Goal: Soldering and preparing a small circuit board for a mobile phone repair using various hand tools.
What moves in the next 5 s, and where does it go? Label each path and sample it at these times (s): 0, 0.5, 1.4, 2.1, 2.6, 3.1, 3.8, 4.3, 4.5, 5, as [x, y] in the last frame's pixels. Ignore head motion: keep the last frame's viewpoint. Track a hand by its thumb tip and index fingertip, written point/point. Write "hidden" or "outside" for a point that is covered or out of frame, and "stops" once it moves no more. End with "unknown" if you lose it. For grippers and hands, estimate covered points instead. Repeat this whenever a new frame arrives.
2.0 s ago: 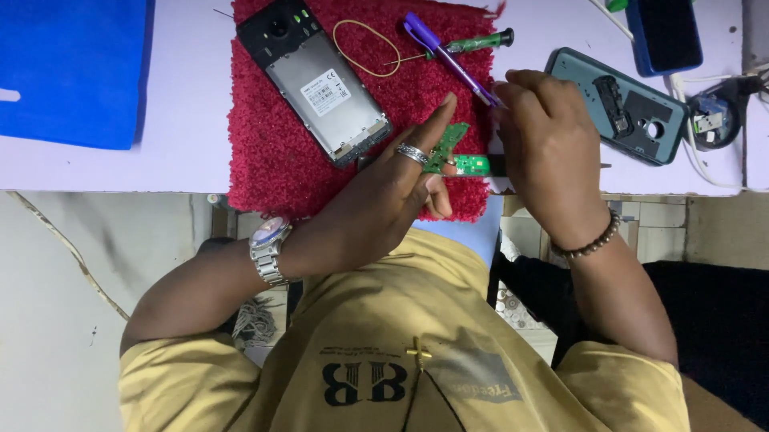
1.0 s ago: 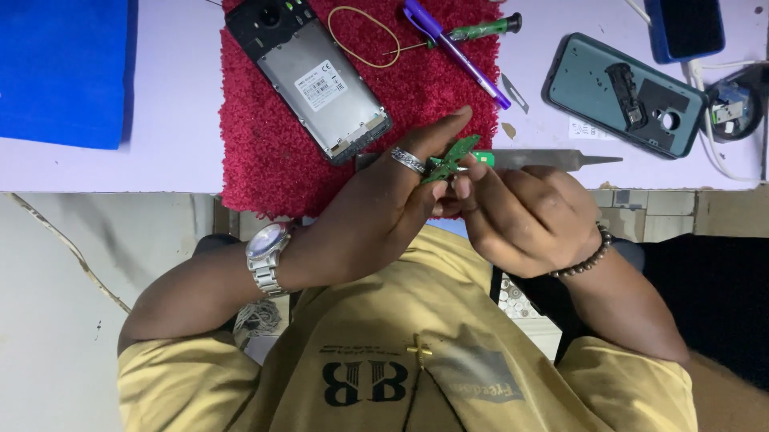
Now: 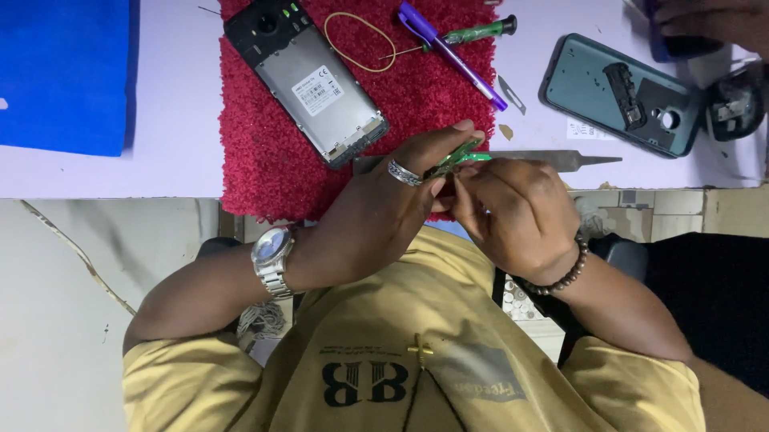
narrow green circuit board: [454, 158] [445, 154] [450, 152] [450, 158] [444, 143] [446, 149] [441, 146] [448, 154] [455, 161] [449, 151]
left hand: [443, 184]/[466, 130] [433, 178]/[468, 123] [438, 174]/[466, 124] [435, 173]/[463, 119] [435, 168]/[458, 112] [436, 171]/[463, 120] [436, 169]/[470, 123] [427, 174]/[457, 136] [433, 184]/[472, 146] [430, 176]/[461, 136]
right hand: [459, 178]/[472, 181] [473, 172]/[468, 156] [452, 170]/[474, 167] [467, 172]/[460, 179] [441, 181]/[476, 155] [460, 171]/[462, 174] [462, 174]/[467, 173] [461, 183]/[468, 167] [458, 176]/[460, 170] [463, 174]/[458, 165]

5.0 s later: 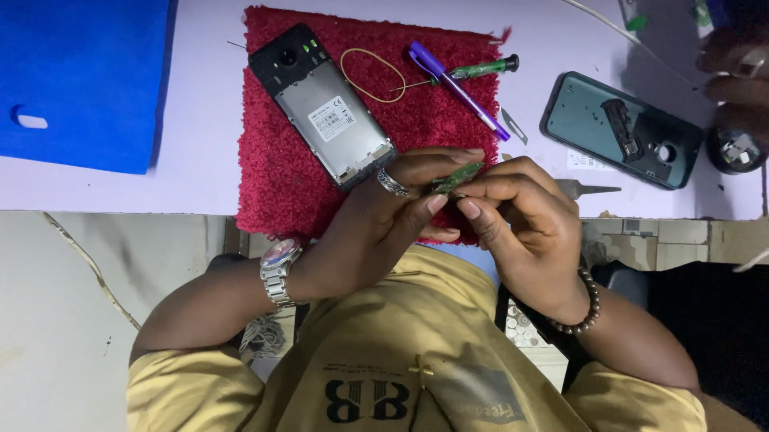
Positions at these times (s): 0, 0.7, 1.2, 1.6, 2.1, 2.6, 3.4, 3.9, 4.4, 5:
narrow green circuit board: [455, 179] [389, 172] [360, 191] [362, 193] [371, 171] [371, 176] [376, 165] [378, 176] [407, 169] [428, 197]
tiny round wired component: [459, 196] [395, 199] hidden hidden hidden hidden [369, 195] hidden hidden hidden
left hand: [438, 201]/[467, 165] [380, 188]/[397, 143] [366, 223]/[338, 137] [358, 230]/[331, 134] [366, 213]/[304, 114] [359, 214]/[316, 121] [328, 184]/[353, 172] [352, 155]/[359, 167] [387, 149]/[386, 172] [422, 176]/[406, 194]
right hand: [468, 200]/[463, 191] [454, 174]/[462, 127] [410, 205]/[442, 184] [415, 204]/[446, 195] [416, 194]/[449, 190] [413, 189]/[446, 189] [425, 183]/[451, 182] outside outside outside

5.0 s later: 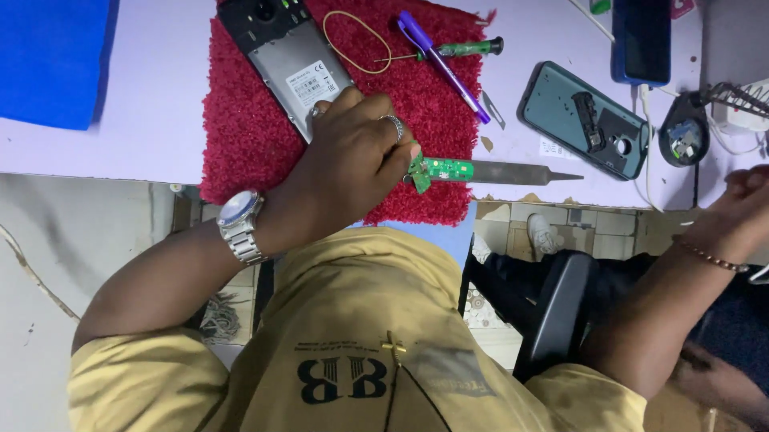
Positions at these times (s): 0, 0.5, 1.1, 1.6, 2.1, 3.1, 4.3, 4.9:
soldering iron with translucent handle: hidden hidden [647, 220] [557, 222] [549, 215] [544, 218] [544, 229] [557, 230]

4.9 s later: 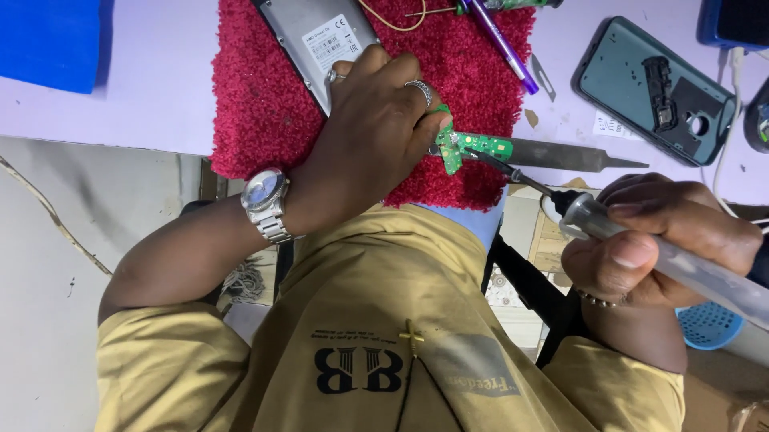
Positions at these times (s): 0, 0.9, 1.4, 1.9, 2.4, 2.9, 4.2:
soldering iron with translucent handle: [607, 228] [623, 173] [591, 221] [585, 218] stops
left hand: [449, 113]/[411, 137] [452, 117]/[429, 125] [450, 117]/[417, 134] stops
right hand: [626, 229]/[638, 216] [634, 183]/[639, 172] [613, 235]/[592, 208] [605, 231]/[589, 203] [606, 227]/[590, 203] [608, 221]/[592, 199] [601, 221]/[587, 200]

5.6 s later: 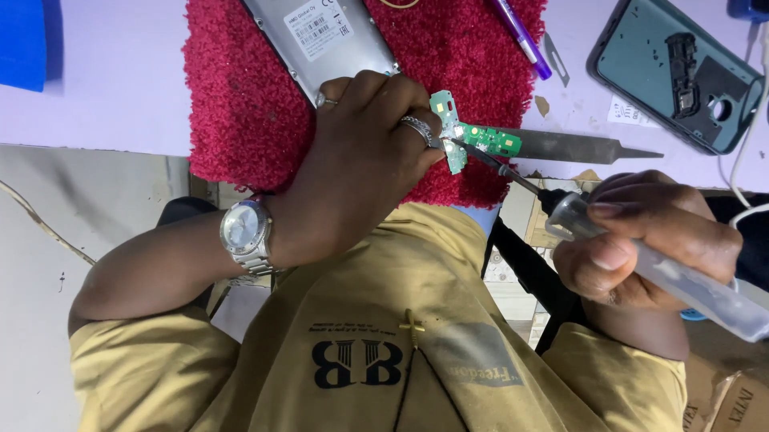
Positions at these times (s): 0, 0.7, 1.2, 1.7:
left hand: [436, 149]/[415, 142] [432, 146]/[434, 144] [463, 179]/[445, 134] [442, 172]/[450, 129]
right hand: [612, 239]/[600, 216] [617, 229]/[629, 212] [610, 235]/[626, 204] [612, 234]/[630, 209]

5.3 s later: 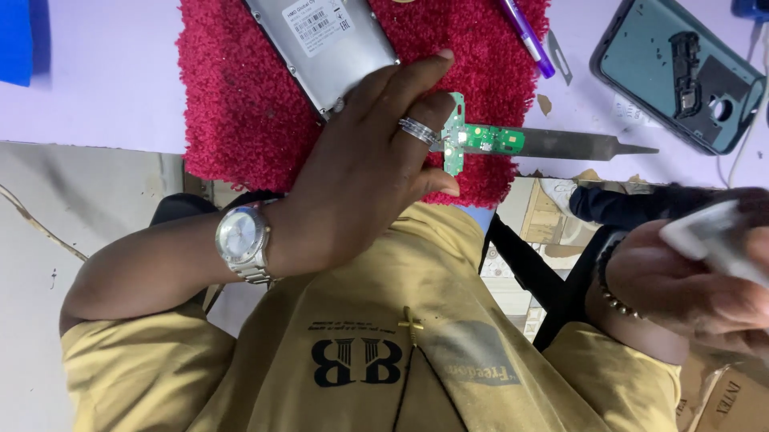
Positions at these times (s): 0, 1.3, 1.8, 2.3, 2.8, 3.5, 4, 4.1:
soldering iron with translucent handle: [709, 234] [756, 151] [735, 153] [726, 155] [706, 145] [733, 146] [736, 167] outside
tiny round wired component: hidden [603, 197] [590, 203] [597, 227] [594, 223] [593, 214] [595, 220] [597, 206]
left hand: [449, 182]/[441, 115] [584, 204]/[589, 148] [578, 213]/[584, 164] [591, 243]/[592, 173] [586, 245]/[591, 188] [583, 228]/[589, 164] [589, 224]/[585, 166] [582, 213]/[580, 151]
right hand: [726, 262]/[752, 263] [621, 198]/[737, 181] [607, 198]/[724, 193] [614, 216]/[727, 194] [621, 210]/[721, 174] [599, 204]/[723, 186] [607, 212]/[722, 221] [631, 213]/[750, 231]

